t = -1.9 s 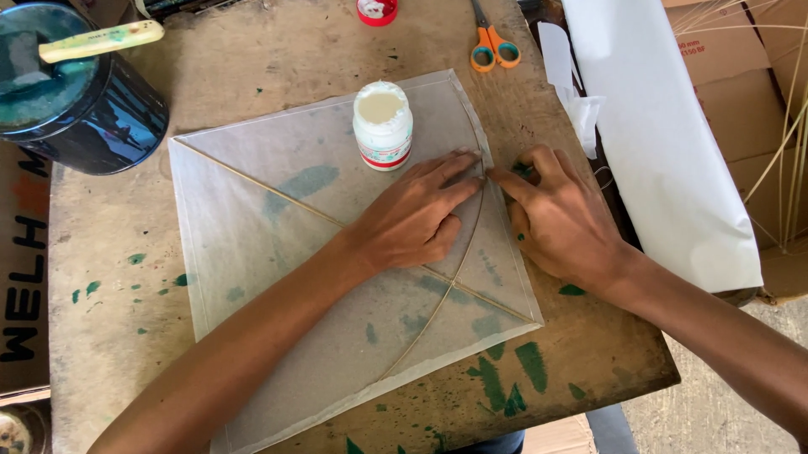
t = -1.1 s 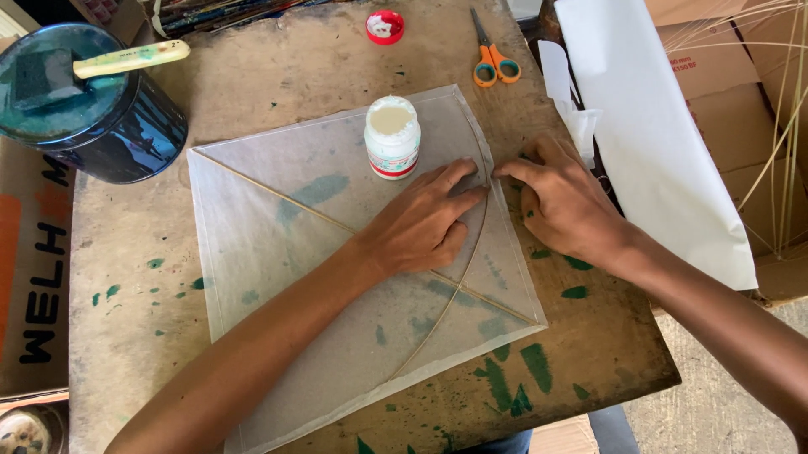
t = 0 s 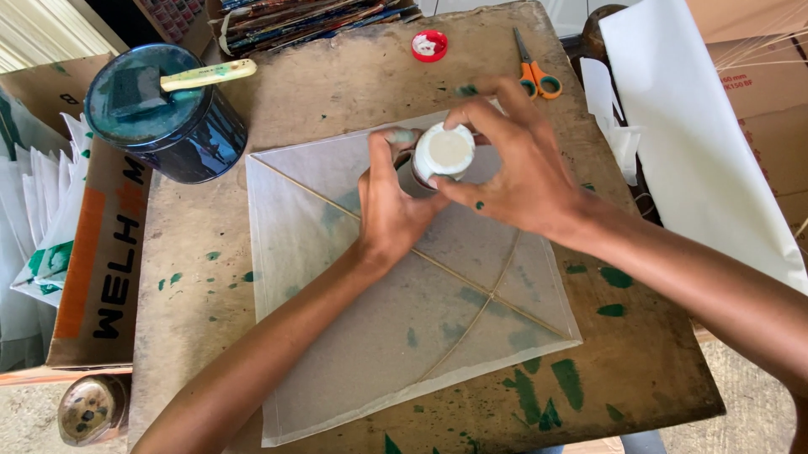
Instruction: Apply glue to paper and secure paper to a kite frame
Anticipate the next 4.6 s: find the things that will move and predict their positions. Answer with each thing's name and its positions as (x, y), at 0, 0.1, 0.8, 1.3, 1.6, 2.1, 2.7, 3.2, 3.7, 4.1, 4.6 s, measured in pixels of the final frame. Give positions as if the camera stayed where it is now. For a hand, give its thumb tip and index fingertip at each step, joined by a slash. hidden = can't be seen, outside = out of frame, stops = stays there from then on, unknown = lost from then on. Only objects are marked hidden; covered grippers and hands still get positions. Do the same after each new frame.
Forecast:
white glue jar with red label: (441, 156) (442, 158) (444, 174) (445, 172) (436, 161) (431, 147) stops
left hand: (446, 182)/(407, 142) (454, 187)/(419, 145) (448, 188)/(428, 157) (457, 195)/(428, 156) (448, 193)/(411, 145) (453, 214)/(425, 158) (490, 248)/(525, 237) stops
right hand: (444, 178)/(452, 130) (439, 188)/(452, 139) (442, 207)/(456, 200) (439, 215)/(458, 188) (500, 195)/(514, 149) (569, 205)/(555, 172) (567, 246)/(548, 232) (570, 249)/(552, 235) (564, 251)/(547, 235) (567, 253)/(551, 241) (570, 258)/(550, 242)

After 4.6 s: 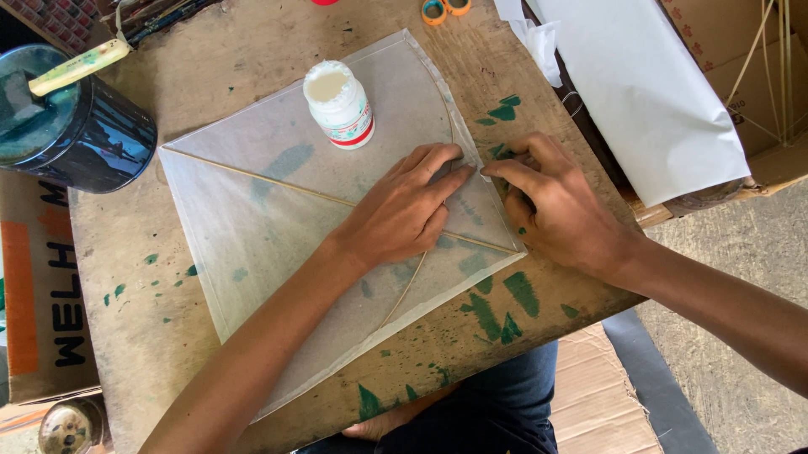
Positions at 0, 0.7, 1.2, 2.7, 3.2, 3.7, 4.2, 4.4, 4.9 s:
left hand: (434, 199)/(472, 172) (436, 199)/(475, 167) (437, 201)/(475, 168) (436, 212)/(466, 179) (436, 215)/(468, 180) (434, 214)/(475, 195) (434, 212)/(477, 192) (435, 214)/(476, 194) (360, 170)/(333, 146)
right hand: (513, 185)/(490, 173) (519, 188)/(490, 182) (524, 198)/(499, 198) (518, 183)/(482, 180) (541, 176)/(498, 144) (537, 213)/(501, 206) (541, 226)/(505, 236) (550, 229)/(518, 239) (410, 109)/(394, 60)

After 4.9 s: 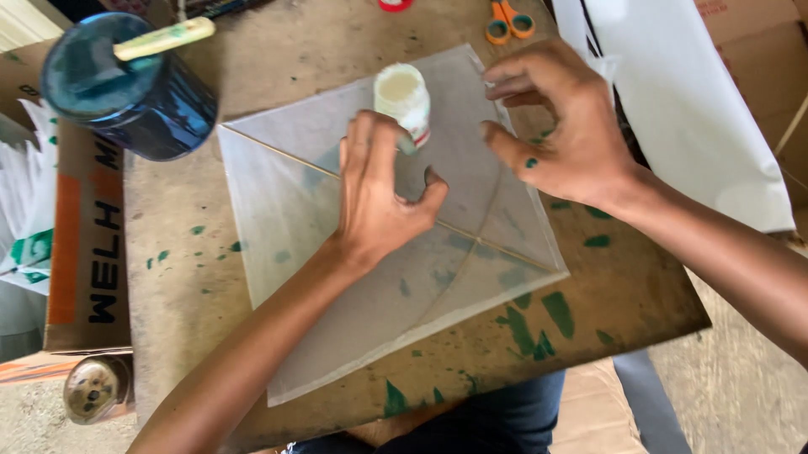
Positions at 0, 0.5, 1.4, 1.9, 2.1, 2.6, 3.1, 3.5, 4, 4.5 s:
white glue jar with red label: (403, 105) (403, 118) (414, 126) (395, 102) stops
left hand: (428, 175)/(410, 148) (418, 152)/(382, 119) (413, 160)/(390, 113) (434, 185)/(440, 152) (496, 257)/(506, 247) (504, 254)/(518, 261) (520, 281)/(512, 263) (520, 283)/(513, 264) (514, 281)/(519, 264) (517, 280)/(520, 265)
right hand: (489, 125)/(485, 77) (405, 152)/(402, 121) (396, 166)/(413, 129) (514, 180)/(495, 159) (570, 231)/(547, 233) (586, 247)/(551, 256) (583, 246)/(549, 257) (578, 249)/(545, 244) (570, 280)/(551, 266) (575, 257)/(551, 243)

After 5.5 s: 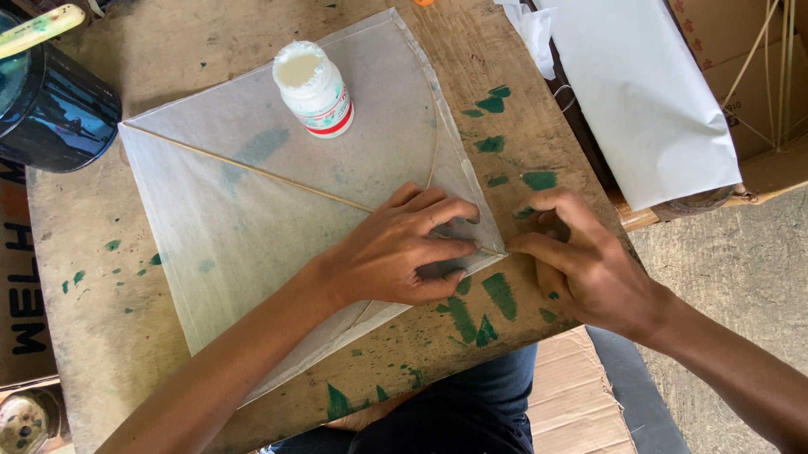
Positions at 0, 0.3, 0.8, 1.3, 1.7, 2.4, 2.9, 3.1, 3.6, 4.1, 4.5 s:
white glue jar with red label: (313, 91) (313, 91) (313, 91) (313, 91) (313, 91) (313, 91) (303, 58) (299, 57) (298, 60) (308, 60) (321, 72)
left hand: (465, 272)/(468, 256) (464, 275)/(468, 256) (465, 279)/(467, 260) (463, 275)/(467, 261) (462, 279)/(468, 255) (345, 111)/(262, 79) (334, 94)/(287, 67) (330, 95)/(282, 61) (315, 104)/(275, 62) (319, 98)/(283, 67) (331, 113)/(297, 74)
right hand: (531, 248)/(512, 243) (536, 246)/(510, 239) (534, 247)/(513, 250) (526, 260)/(496, 228) (531, 240)/(519, 221) (346, 116)/(344, 44) (298, 106)/outside (296, 103)/outside (298, 100)/outside (304, 100)/outside (315, 108)/outside

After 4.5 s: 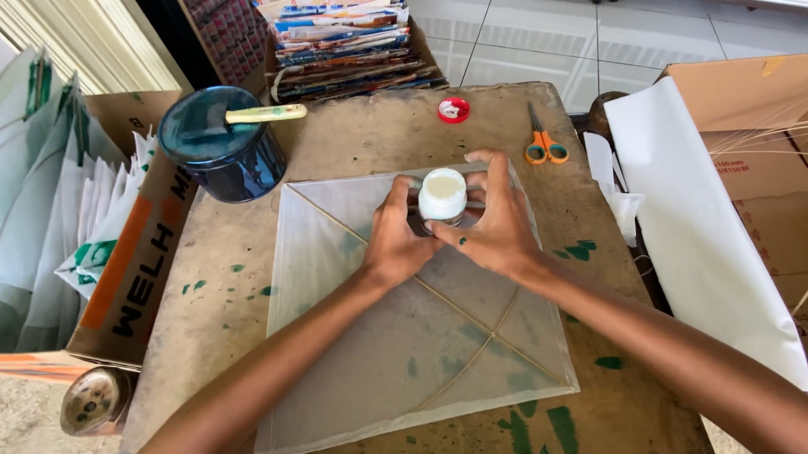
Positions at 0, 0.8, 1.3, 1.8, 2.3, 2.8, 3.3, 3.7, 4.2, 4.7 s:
white glue jar with red label: (442, 199) (511, 118) stops
translucent paper kite with bamboo frame: (408, 299) (408, 299) (408, 299) (408, 299) (408, 299) (408, 299) (410, 307) (407, 309) (410, 324) (422, 321)
left hand: (440, 231)/(424, 196) (509, 151)/(494, 121) (467, 182)/(464, 175) (467, 176)/(462, 170) (413, 181)/(412, 173) (417, 182)/(414, 175) (422, 180)/(418, 176) (422, 182)/(414, 185) (434, 201)/(434, 186) (430, 197)/(435, 185)
right hand: (433, 225)/(468, 158) (498, 140)/(545, 82) (520, 167)/(543, 116) (529, 185)/(538, 133) (458, 181)/(446, 138) (449, 189)/(434, 139) (453, 182)/(432, 144) (454, 173)/(434, 141) (475, 189)/(451, 148) (475, 193)/(450, 150)

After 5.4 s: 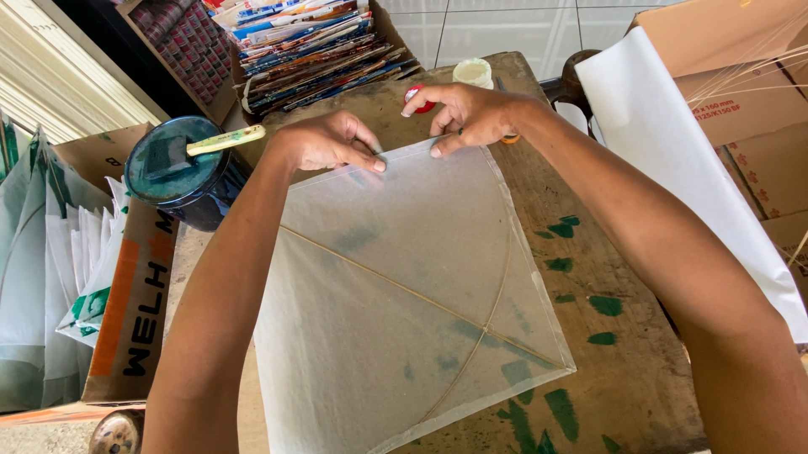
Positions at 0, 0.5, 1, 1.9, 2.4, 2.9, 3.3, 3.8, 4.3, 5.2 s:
translucent paper kite with bamboo frame: (396, 293) (365, 302) (360, 300) (368, 290) (388, 290) (461, 270) (454, 266) (447, 262) stops
left hand: (382, 171)/(388, 158) (361, 173)/(359, 180) (331, 176)/(323, 186) (381, 136)/(371, 136) (346, 138)/(339, 142) (317, 191)/(315, 190) (314, 188)/(307, 195) (325, 183)/(316, 189) (327, 187)/(325, 179) (307, 192)/(305, 188)
right hand: (438, 153)/(405, 113) (387, 155)/(361, 107) (419, 163)/(396, 107) (413, 181)/(389, 115) (426, 179)/(394, 114) (407, 171)/(364, 117) (380, 179)/(343, 128) (356, 185)/(321, 141) (336, 189)/(305, 152) (340, 184)/(307, 150)

